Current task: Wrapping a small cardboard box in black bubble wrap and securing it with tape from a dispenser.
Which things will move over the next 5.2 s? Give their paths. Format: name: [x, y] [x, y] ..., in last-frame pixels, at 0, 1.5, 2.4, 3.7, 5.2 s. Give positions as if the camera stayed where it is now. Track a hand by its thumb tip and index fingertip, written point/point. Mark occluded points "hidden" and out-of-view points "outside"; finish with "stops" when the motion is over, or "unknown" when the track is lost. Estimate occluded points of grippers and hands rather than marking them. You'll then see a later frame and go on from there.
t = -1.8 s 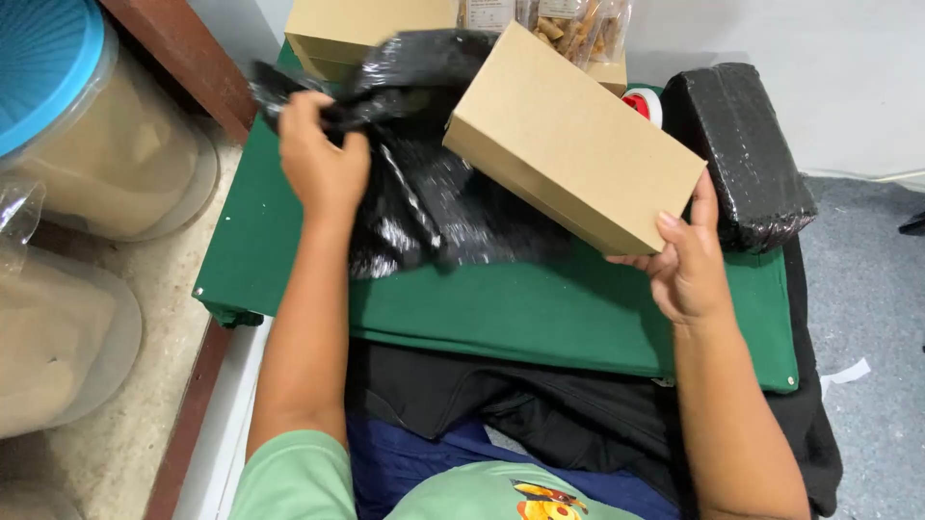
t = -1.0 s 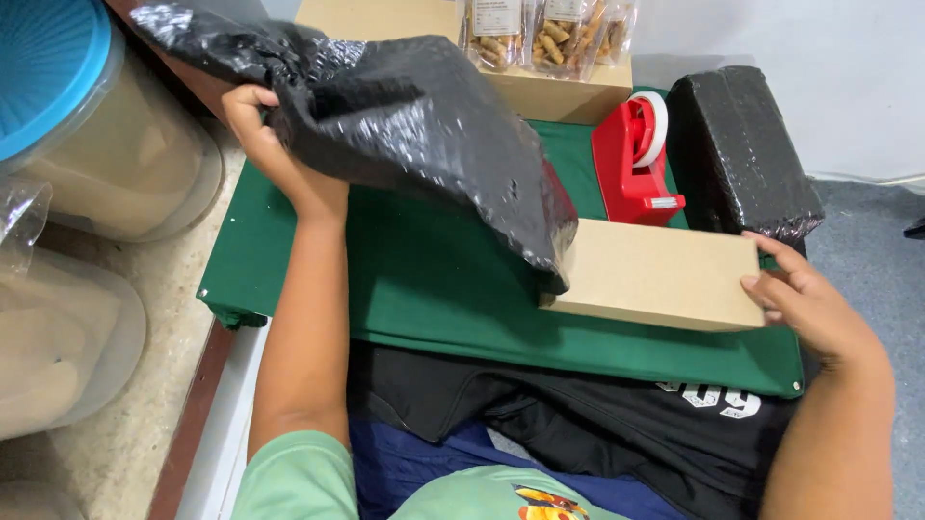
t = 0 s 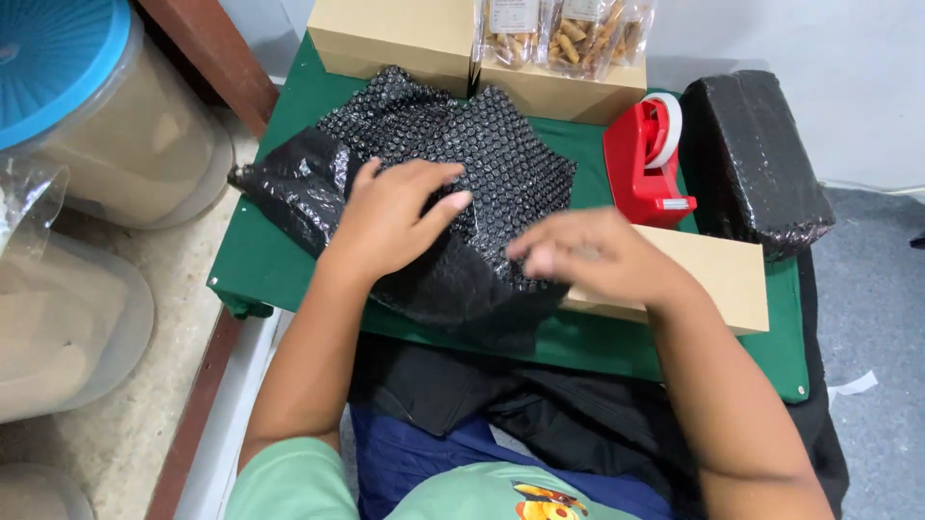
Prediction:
small brown cardboard box: [676, 280] [676, 280] [676, 280] [650, 275] [497, 188]
black bubble wrap sheet: [441, 202] [521, 211] [507, 144] [498, 121] [493, 252]
left hand: [463, 198]/[466, 171] [396, 167]/[389, 160] [447, 235]/[452, 179] [475, 191]/[470, 176] [458, 182]/[431, 170]
right hand: [532, 258]/[525, 274] [676, 114]/[650, 98] [547, 196]/[547, 190] [659, 331]/[653, 223] [533, 240]/[524, 163]

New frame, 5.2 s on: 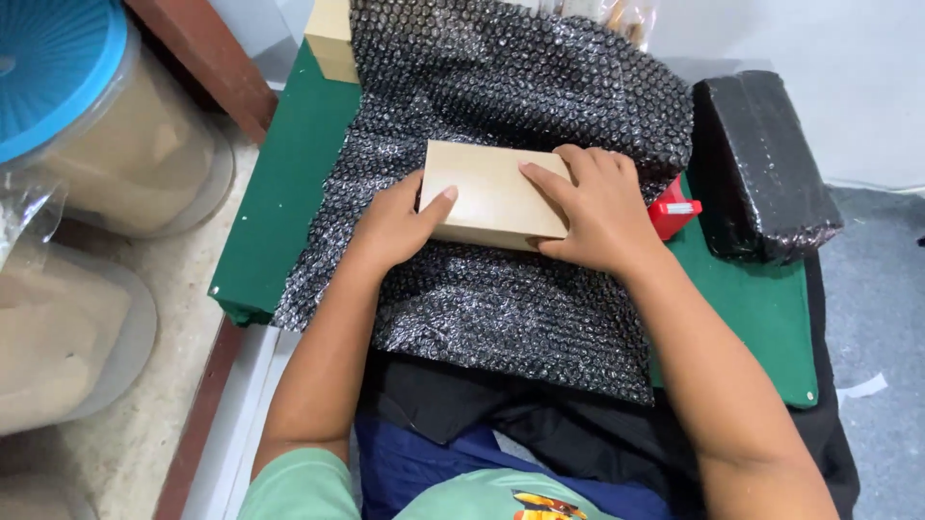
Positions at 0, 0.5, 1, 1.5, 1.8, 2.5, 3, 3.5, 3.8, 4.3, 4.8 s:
small brown cardboard box: [499, 195] [495, 196] [500, 193] [497, 163] [495, 159] [496, 168] [495, 174] [490, 178] [492, 182] [477, 182] [470, 178]
black bubble wrap sheet: [499, 257] [499, 257] [494, 251] [490, 226] [483, 221] [483, 228] [487, 234] [483, 235] [487, 239] [475, 243] [475, 243]
left hand: [459, 188]/[432, 175] [434, 174]/[414, 161] [399, 170]/[406, 169] [394, 132]/[411, 134] [400, 143]/[413, 153] [394, 146]/[412, 156] [398, 139]/[409, 125] [382, 136]/[398, 133] [400, 127]/[403, 140] [412, 167]/[397, 143] [431, 261]/[430, 250]
right hand: [536, 245]/[527, 168] [529, 236]/[557, 166] [542, 264]/[576, 206] [540, 231]/[572, 181] [540, 231]/[570, 177] [554, 236]/[564, 215] [560, 237]/[567, 219] [579, 232]/[576, 220] [610, 208]/[601, 195] [561, 207]/[562, 191] [527, 300]/[527, 291]

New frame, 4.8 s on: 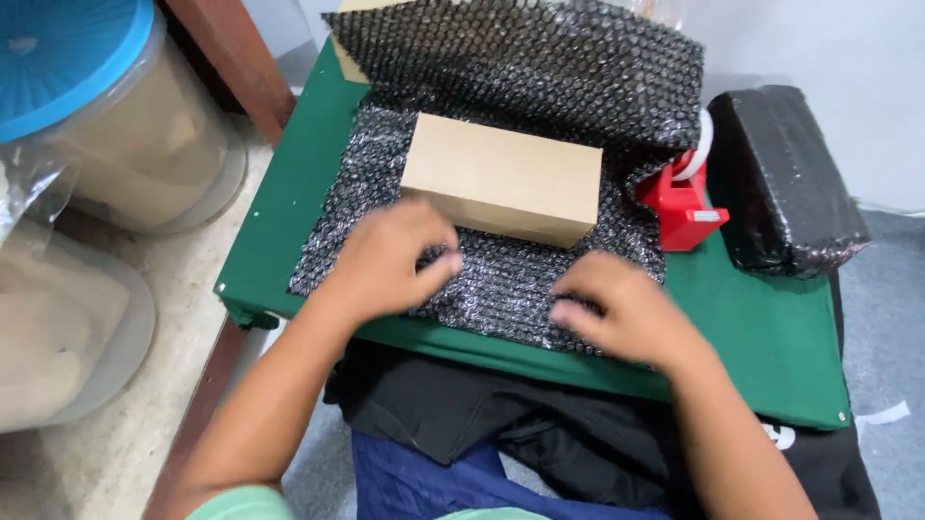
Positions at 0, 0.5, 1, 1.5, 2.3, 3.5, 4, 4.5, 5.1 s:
black bubble wrap sheet: [499, 246] [500, 240] [516, 125] [516, 195] [517, 168] [516, 175] [505, 169] [519, 177] [516, 179]
left hand: [455, 261]/[454, 250] [445, 299]/[452, 280] [467, 223]/[466, 198] [407, 171]/[403, 170] [470, 178]/[462, 185] [478, 212]/[506, 184] [472, 208]/[480, 182] [405, 178]/[411, 159] [333, 131]/[343, 84]
right hand: [554, 306]/[553, 297] [543, 341]/[546, 311] [591, 225]/[590, 203] [665, 223]/[657, 210] [522, 238]/[521, 191] [644, 146]/[652, 53] [571, 166]/[558, 162] [533, 240]/[531, 236] [529, 238]/[529, 236]

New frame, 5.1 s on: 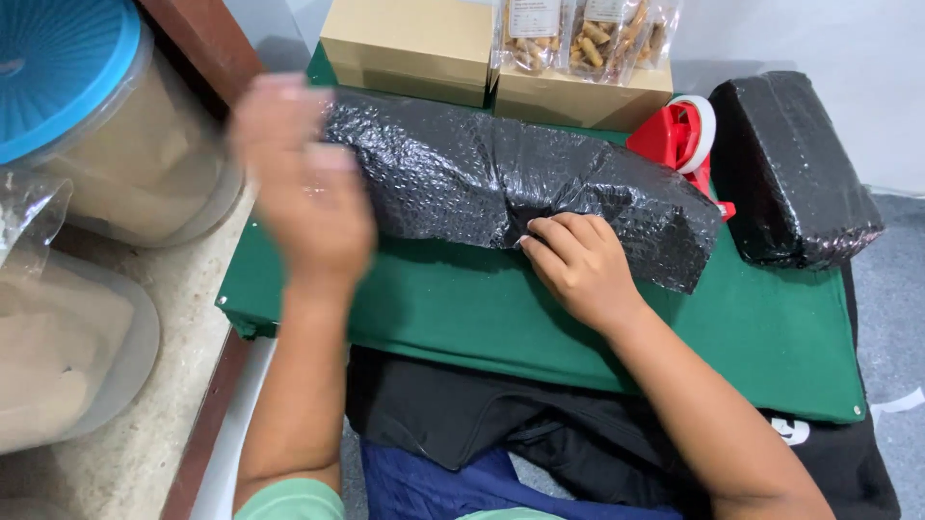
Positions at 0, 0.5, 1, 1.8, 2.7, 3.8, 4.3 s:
black bubble wrap sheet: [513, 181] [515, 178] [515, 178] [501, 186] [527, 189] [542, 193] [532, 198]
left hand: [318, 145]/[327, 95] [503, 226]/[493, 141] [495, 233]/[498, 145] [474, 234]/[493, 151] [508, 223]/[520, 157] [506, 228]/[521, 151] [493, 228]/[515, 152]
right hand: [528, 241]/[528, 239] [539, 211]/[541, 171] [609, 228]/[650, 165] [581, 239]/[537, 163] [592, 213]/[569, 180] [752, 198]/[754, 197] [759, 198]/[749, 199]

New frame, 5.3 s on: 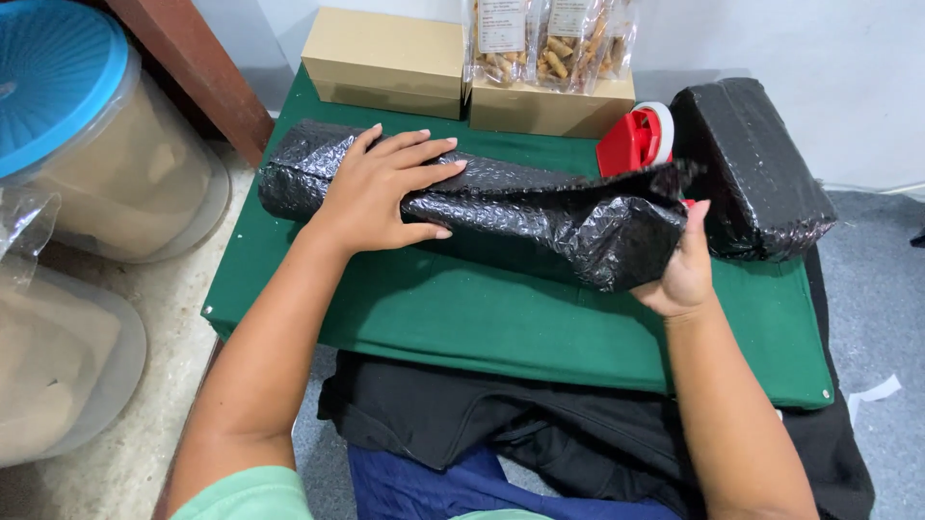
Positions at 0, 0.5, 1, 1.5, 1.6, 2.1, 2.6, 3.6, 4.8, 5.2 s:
black bubble wrap sheet: [484, 204] [483, 208] [480, 209] [474, 206] [476, 204] [478, 205] [492, 201] [504, 201] [471, 190] [483, 190]
left hand: [447, 235]/[462, 171] [447, 237]/[464, 171] [447, 238]/[464, 168] [446, 239]/[463, 169] [448, 237]/[465, 168] [467, 240]/[479, 171] [335, 199]/[313, 162] [512, 233]/[516, 174] [451, 214]/[452, 170] [464, 221]/[469, 172]
right hand: [708, 199]/[623, 194] [651, 203]/[673, 181] [707, 184]/[698, 224] [595, 246]/[600, 233] [588, 231]/[590, 199] [497, 242]/[485, 188] [528, 238]/[517, 187] [528, 241]/[520, 190] [647, 243]/[653, 254] [529, 228]/[525, 176]

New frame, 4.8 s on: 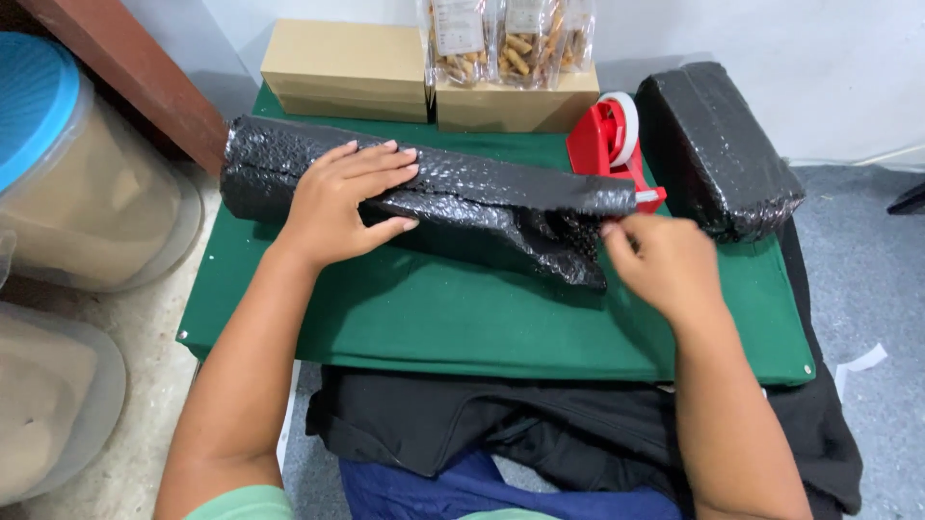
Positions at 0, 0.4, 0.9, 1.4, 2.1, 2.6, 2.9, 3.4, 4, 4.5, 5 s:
black bubble wrap sheet: [434, 196] [444, 195] [428, 190] [419, 183] [420, 183] [420, 183] [421, 182] [442, 210] [434, 213] stops
strip of clear tape: hidden hidden hidden hidden [648, 163] [652, 216] [653, 225] [578, 213] [445, 191] [445, 197] [442, 201]
left hand: [415, 221]/[413, 177] [430, 228]/[429, 178] [427, 222]/[422, 179] [425, 204]/[415, 159] [424, 202]/[414, 159] [423, 203]/[416, 160] [424, 203]/[417, 160] [449, 235]/[443, 193] [449, 251]/[439, 212] [441, 243]/[415, 166] [438, 242]/[427, 184]
right hand: [614, 235]/[622, 246] [493, 231]/[484, 179] [512, 246]/[507, 202] [648, 180]/[639, 186] [660, 175]/[657, 174] [656, 235]/[653, 237] [656, 242]/[660, 251] [583, 226]/[577, 242] [460, 197]/[461, 215] [463, 204]/[464, 222] [459, 211]/[460, 230]

